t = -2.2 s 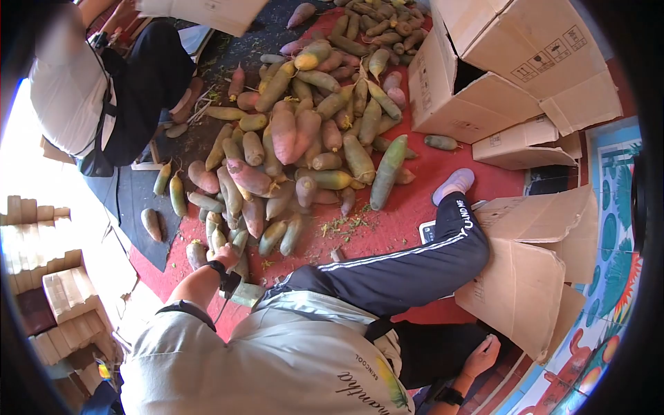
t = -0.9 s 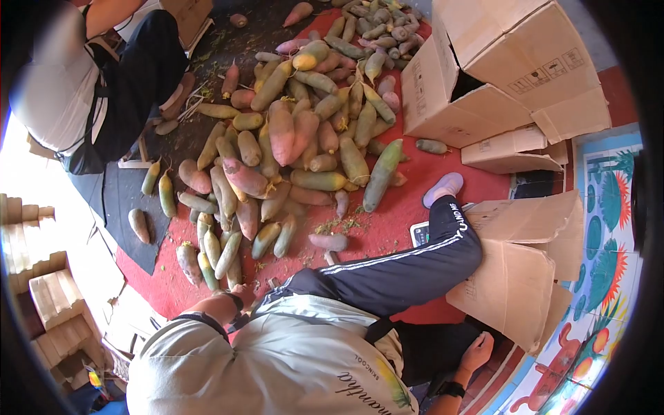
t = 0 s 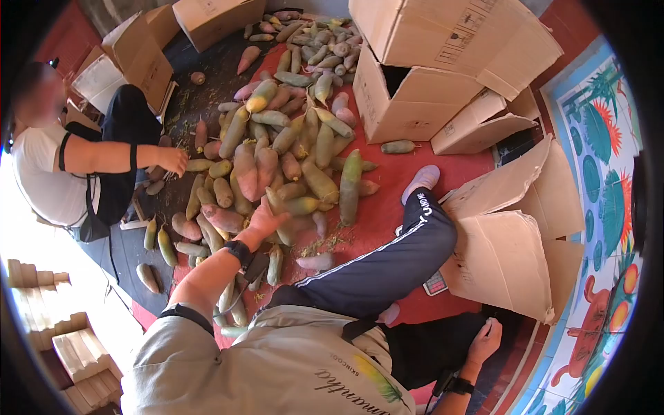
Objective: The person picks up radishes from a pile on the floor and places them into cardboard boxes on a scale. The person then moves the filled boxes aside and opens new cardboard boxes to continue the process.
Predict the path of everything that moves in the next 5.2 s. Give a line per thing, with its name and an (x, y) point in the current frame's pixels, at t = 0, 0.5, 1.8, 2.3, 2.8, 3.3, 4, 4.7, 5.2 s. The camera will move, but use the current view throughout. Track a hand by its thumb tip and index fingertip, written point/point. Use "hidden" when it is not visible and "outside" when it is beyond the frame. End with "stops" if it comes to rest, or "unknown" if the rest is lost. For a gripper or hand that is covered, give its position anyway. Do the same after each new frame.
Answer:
large pink radish: (266, 169) (266, 169) (353, 186) (442, 308) (556, 299) (536, 270) hidden hidden hidden
small pale green radish: (276, 203) (269, 229) (275, 225) stops
left hand: (288, 215)/(269, 195) (270, 224)/(254, 208) (328, 195)/(338, 185) (450, 303)/(454, 296) (465, 241)/(473, 210) (469, 236)/(479, 205) (474, 241)/(478, 206) stops
right hand: (490, 322)/(491, 319) (490, 325)/(491, 321) (488, 316)/(489, 313) (452, 338)/(474, 310) (559, 333)/(579, 322) (543, 277)/(551, 271) (521, 267)/(521, 262) (552, 255)/(545, 255) (536, 286)/(540, 289)

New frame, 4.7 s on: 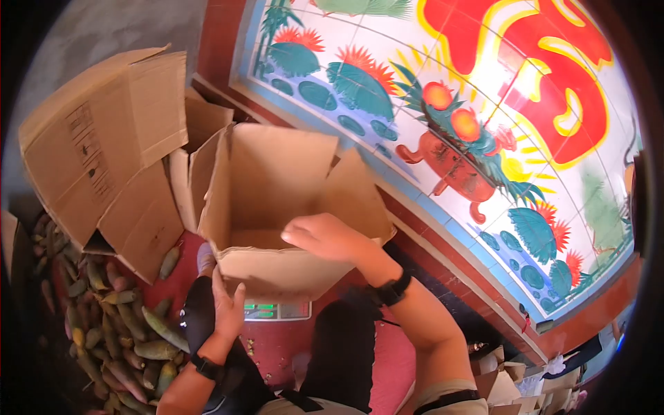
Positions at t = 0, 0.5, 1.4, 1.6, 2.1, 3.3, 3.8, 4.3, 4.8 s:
green radish with yellow-orange tip: hidden hidden hidden hidden hidden (161, 373) (216, 362) (266, 370) (338, 224)
left hand: (241, 287)/(217, 266) (243, 287)/(216, 265) (238, 294)/(207, 267) (239, 303)/(208, 275) (190, 324)/(164, 303) (158, 374)/(161, 381) (192, 379)/(202, 371) (229, 381)/(245, 364) (167, 359)/(171, 356)
right hand: (289, 238)/(292, 238) (320, 261)/(329, 255) (356, 274)/(357, 264) (356, 297)/(353, 289) (341, 310)/(337, 304) (336, 310)/(334, 305) (304, 352)/(299, 328) (315, 360)/(310, 356) (386, 240)/(378, 240)

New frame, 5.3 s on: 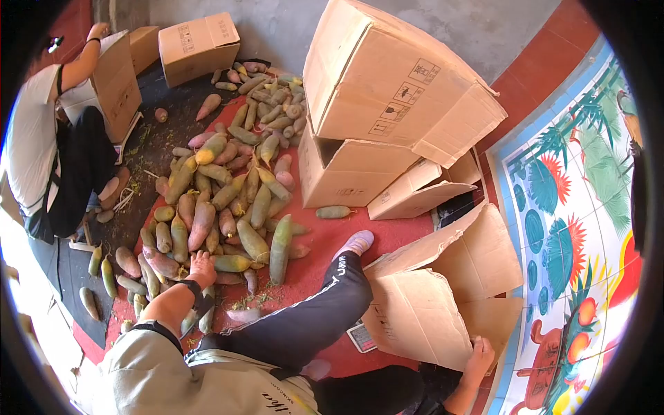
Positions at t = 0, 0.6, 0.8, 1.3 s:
left hand: (211, 272)/(212, 260) (205, 271)/(206, 258) (201, 272)/(203, 260) (243, 280)/(225, 271)

